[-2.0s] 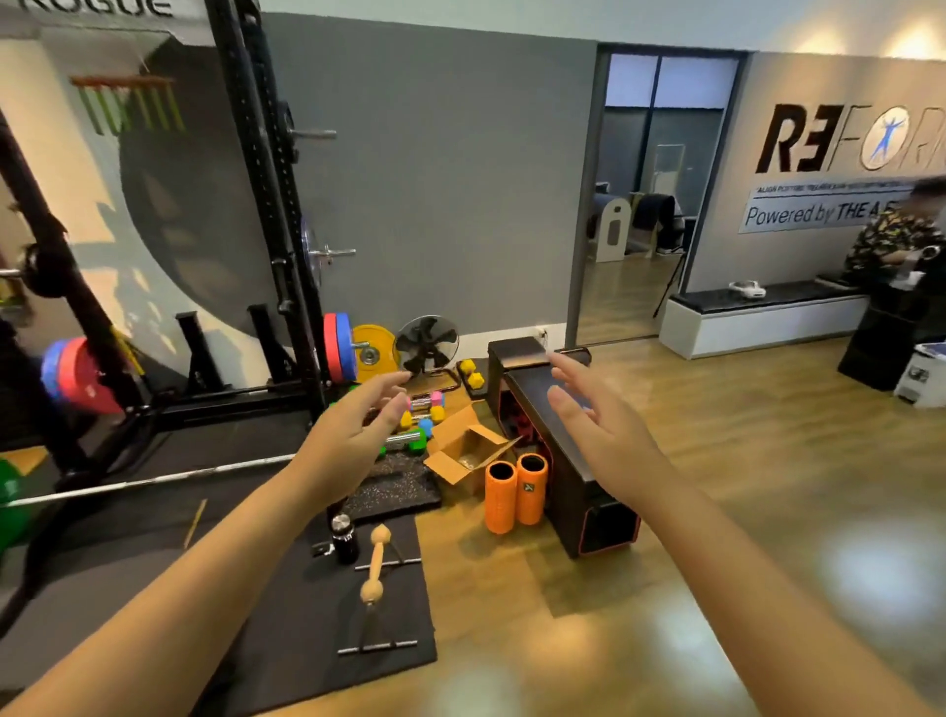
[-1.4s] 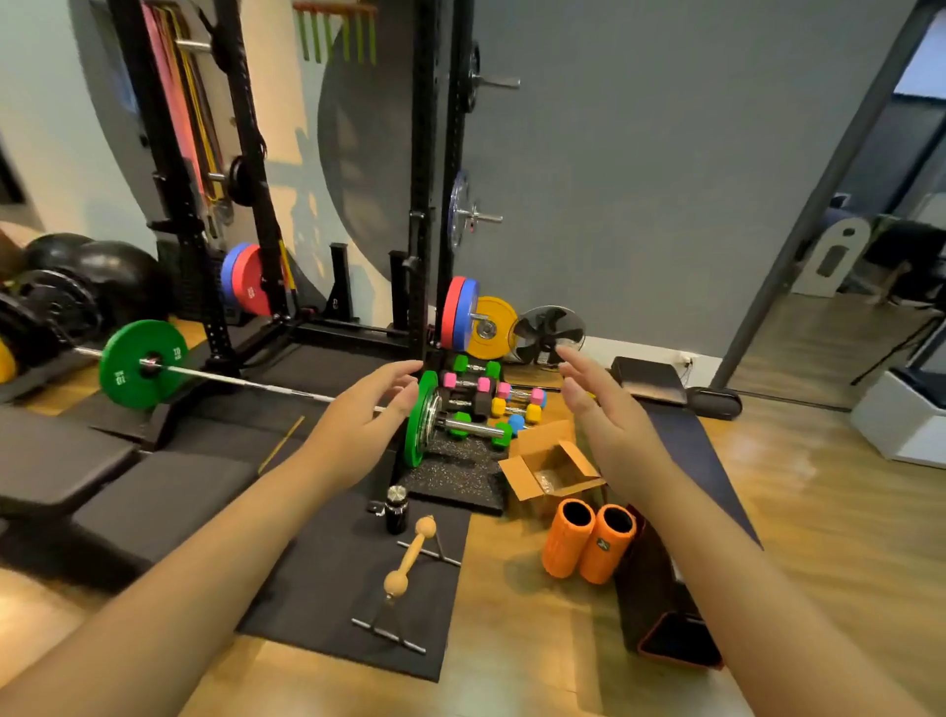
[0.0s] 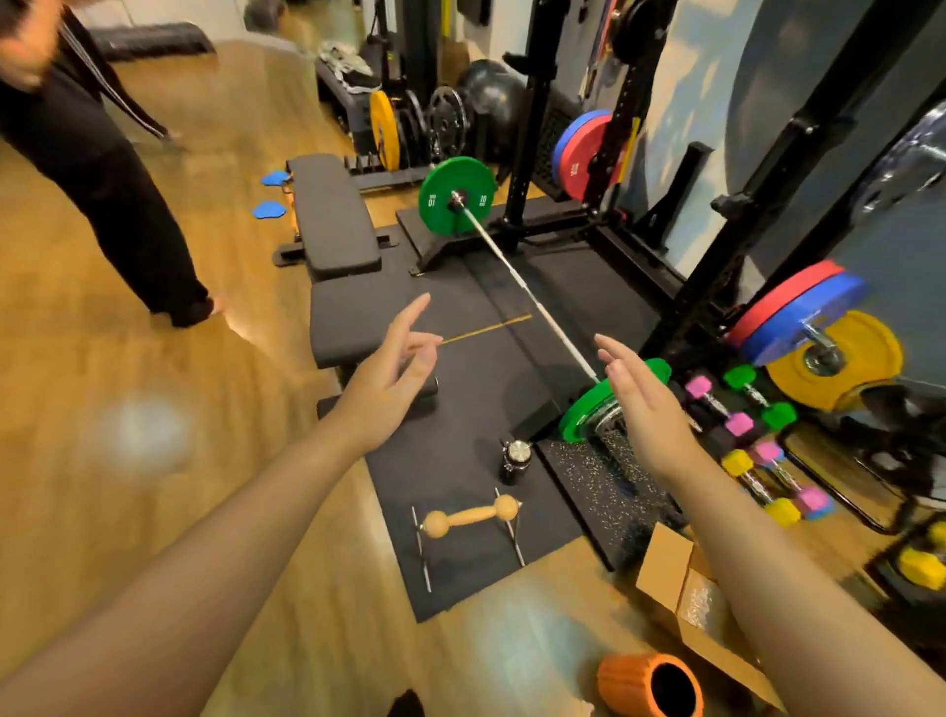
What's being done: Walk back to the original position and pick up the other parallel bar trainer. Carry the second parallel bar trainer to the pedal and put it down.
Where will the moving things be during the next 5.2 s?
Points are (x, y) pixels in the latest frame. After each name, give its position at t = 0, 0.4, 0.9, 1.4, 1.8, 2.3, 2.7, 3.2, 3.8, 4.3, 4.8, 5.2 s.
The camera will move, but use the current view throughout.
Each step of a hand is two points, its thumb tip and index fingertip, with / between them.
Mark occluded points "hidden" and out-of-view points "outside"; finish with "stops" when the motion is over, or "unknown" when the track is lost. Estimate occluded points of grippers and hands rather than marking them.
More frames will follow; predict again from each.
wooden parallel bar trainer with metal legs: (471, 516) (471, 516) (471, 516) (471, 516) (471, 516) (470, 517) (468, 516) (458, 509) (422, 373) (318, 56) outside hidden
left hand: (434, 339)/(428, 297) (473, 359)/(466, 331) (502, 409)/(488, 380) (467, 514)/(439, 479) (455, 540)/(414, 509) (428, 541)/(417, 533) (433, 538)/(429, 543) (422, 537)/(424, 544) (355, 421)/(362, 437) (156, 133)/(180, 186) outside unknown
right hand: (609, 364)/(591, 336) (575, 358)/(579, 329) (536, 414)/(535, 387) (514, 515)/(520, 475) (503, 527)/(521, 487) (503, 529)/(514, 511) (506, 521)/(511, 510) (500, 507)/(504, 492) (495, 373)/(498, 358) (471, 109)/(461, 88) outside outside

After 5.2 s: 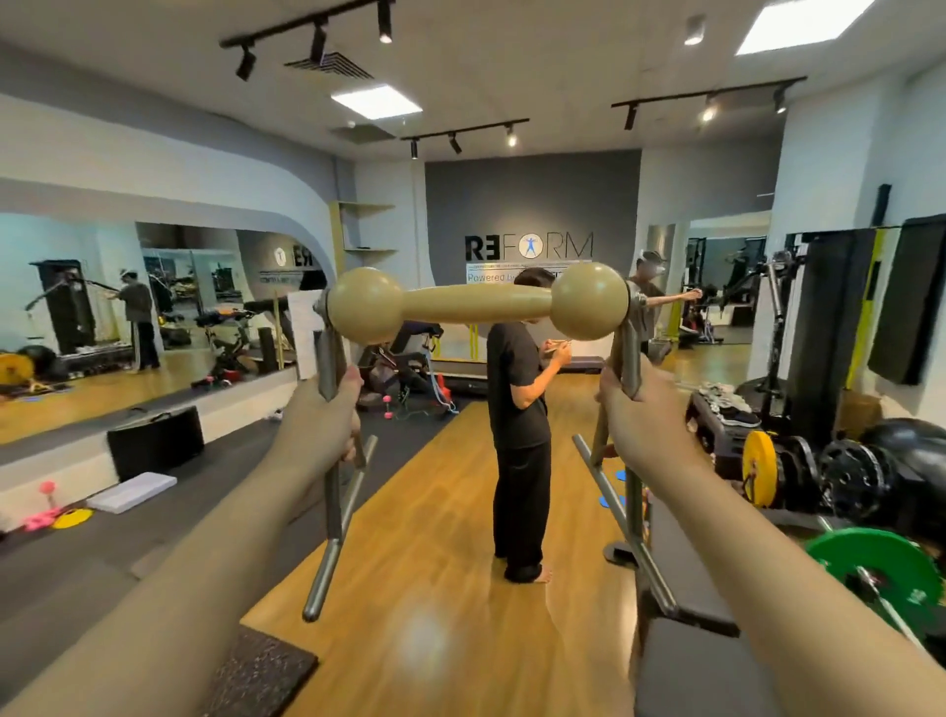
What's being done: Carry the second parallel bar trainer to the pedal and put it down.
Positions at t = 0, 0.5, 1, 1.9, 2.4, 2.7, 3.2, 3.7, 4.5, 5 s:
wooden parallel bar trainer with metal legs: (477, 305) (405, 319) (387, 313) (357, 321) (385, 319) (393, 315) (419, 312) (452, 312) (482, 300) (505, 301)
left hand: (354, 363)/(356, 397) (315, 364)/(322, 384) (322, 350)/(326, 368) (313, 340)/(314, 358) (349, 335)/(350, 348) (362, 329)/(362, 341) (393, 321)/(394, 332) (429, 322)/(428, 328) (463, 309)/(462, 315) (487, 308)/(487, 315)
right hand: (605, 363)/(599, 376) (488, 356)/(485, 360) (454, 336)/(452, 336) (399, 340)/(393, 333) (419, 334)/(417, 332) (423, 329)/(420, 329) (440, 326)/(438, 326) (471, 325)/(470, 325) (496, 311)/(497, 311) (520, 309)/(520, 309)

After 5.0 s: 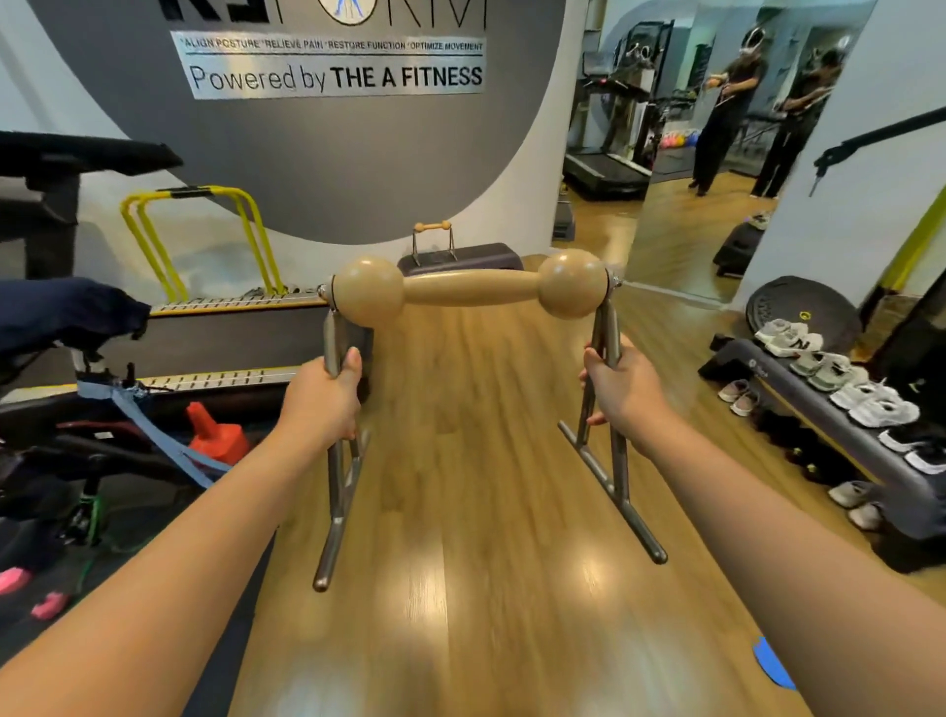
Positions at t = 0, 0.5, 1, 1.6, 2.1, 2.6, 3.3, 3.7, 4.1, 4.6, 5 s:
wooden parallel bar trainer with metal legs: (470, 287) (464, 213) (474, 180) (487, 149) (483, 140) (486, 128) (489, 123) (488, 131) (491, 152) (491, 192) (492, 214)
left hand: (355, 346)/(356, 382) (389, 243)/(391, 271) (418, 194)/(417, 218) (443, 165)/(445, 177) (446, 150)/(446, 161) (457, 141)/(458, 151) (463, 130)/(464, 142) (467, 140)/(467, 149) (471, 157)/(472, 164) (473, 197)/(473, 199) (475, 218)/(474, 217)
right hand: (591, 348)/(590, 345) (539, 249)/(541, 248) (526, 211)/(529, 211) (526, 175)/(525, 176) (515, 158)/(515, 160) (516, 143)/(514, 142) (514, 135)/(512, 133) (512, 138)/(511, 138) (512, 154)/(511, 155) (510, 192)/(512, 196) (508, 215)/(510, 220)

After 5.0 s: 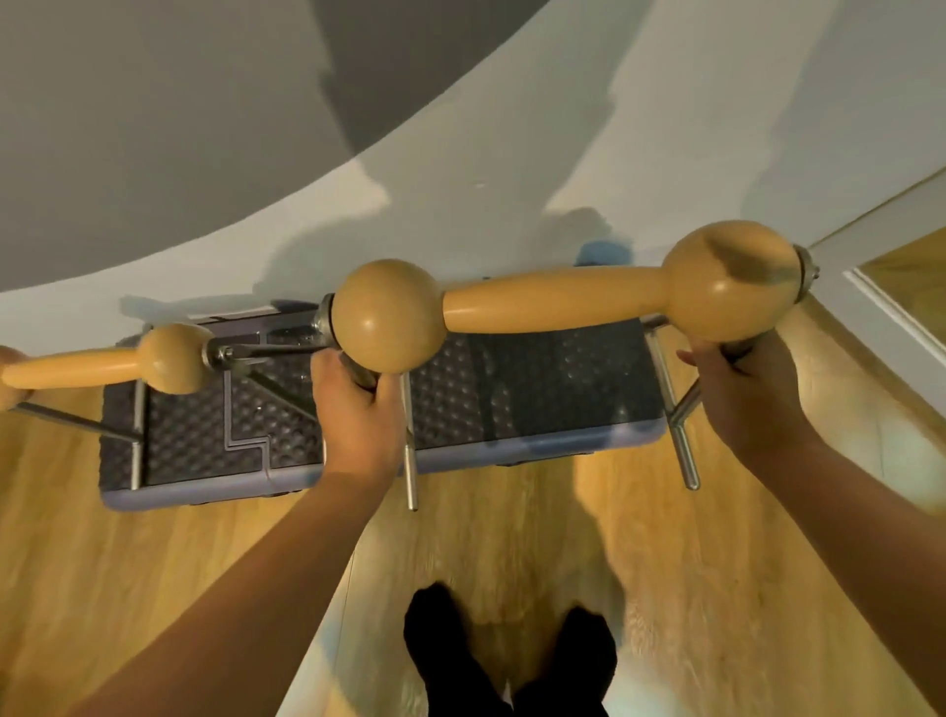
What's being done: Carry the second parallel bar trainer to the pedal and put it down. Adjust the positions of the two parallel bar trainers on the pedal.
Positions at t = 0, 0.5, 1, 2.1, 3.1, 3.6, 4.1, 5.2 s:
wooden parallel bar trainer with metal legs: (553, 300) (531, 318) (528, 329) (524, 323) (513, 334) (513, 334) (513, 334) (521, 333)
left hand: (391, 353)/(374, 356) (408, 357)/(397, 345) (410, 368)/(388, 347) (412, 367)/(403, 380) outside outside (108, 438)/(20, 246) (151, 377)/(137, 370)
right hand: (693, 328)/(697, 342) (639, 341)/(641, 357) (622, 347)/(615, 348) (628, 348)/(637, 359) outside (128, 335)/(235, 16) (407, 425)/(408, 285) (477, 343)/(487, 346)

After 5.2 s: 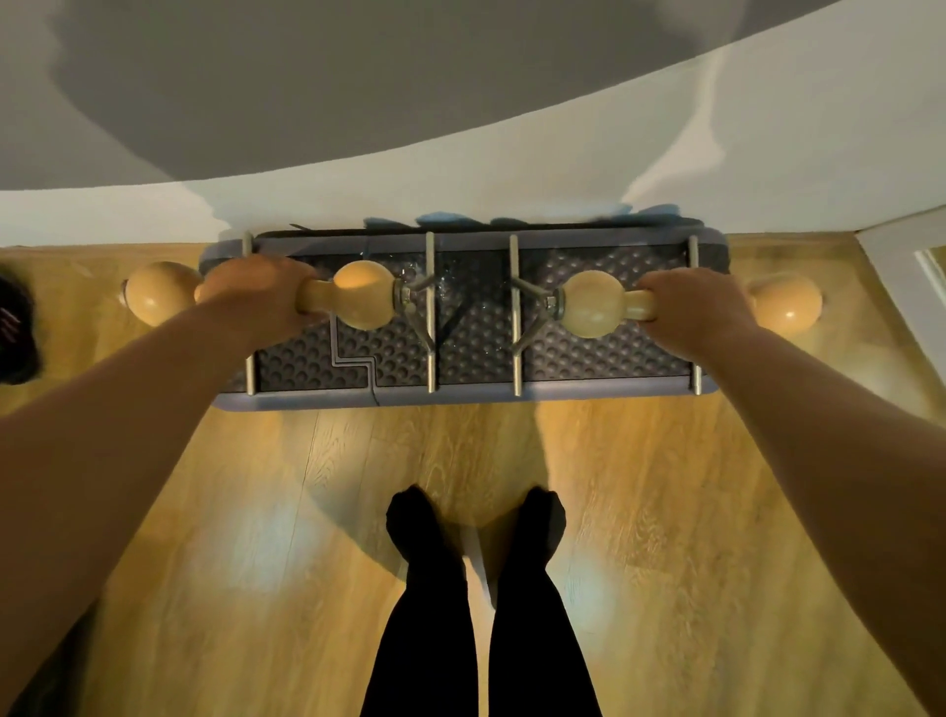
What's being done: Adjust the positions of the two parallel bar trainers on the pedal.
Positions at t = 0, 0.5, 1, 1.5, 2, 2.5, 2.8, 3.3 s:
wooden parallel bar trainer with metal legs: (687, 306) (690, 305) (671, 305) (645, 303) (633, 299) stops
wooden parallel bar trainer with metal legs: (266, 296) (274, 299) (325, 307) (336, 309) (336, 301) stops
left hand: (329, 308)/(318, 301) (340, 315)/(324, 308) (381, 326)/(368, 313) (384, 321)/(376, 308) (384, 317)/(373, 304) (384, 315)/(373, 301) (390, 320)/(373, 292) (411, 354)/(399, 243)
right hand: (640, 309)/(647, 312) (643, 311)/(647, 313) (633, 313)/(631, 317) (607, 314)/(604, 310) (598, 312)/(593, 307) (595, 309)/(593, 302) (589, 313)/(594, 296) (581, 320)/(573, 235)

